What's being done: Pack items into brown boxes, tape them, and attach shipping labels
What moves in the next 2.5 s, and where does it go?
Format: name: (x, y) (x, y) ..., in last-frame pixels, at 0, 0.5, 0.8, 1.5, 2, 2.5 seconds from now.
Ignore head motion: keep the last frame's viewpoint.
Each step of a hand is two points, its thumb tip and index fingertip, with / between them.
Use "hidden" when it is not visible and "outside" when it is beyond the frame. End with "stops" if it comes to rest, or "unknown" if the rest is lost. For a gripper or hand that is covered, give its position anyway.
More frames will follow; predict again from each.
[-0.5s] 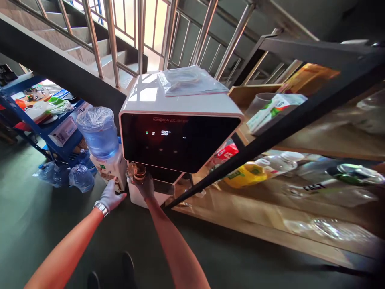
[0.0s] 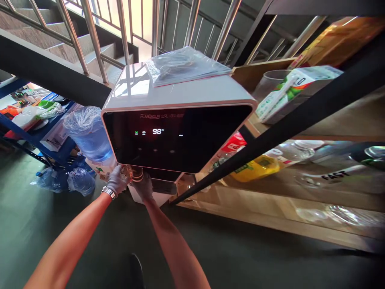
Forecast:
glass tea bottle: hidden (124, 186) (94, 211) outside outside outside
round bottle lid: (126, 173) (110, 182) (81, 206) outside outside outside
left hand: (130, 178)/(127, 166) (115, 187)/(112, 176) (81, 216)/(82, 198) outside outside outside

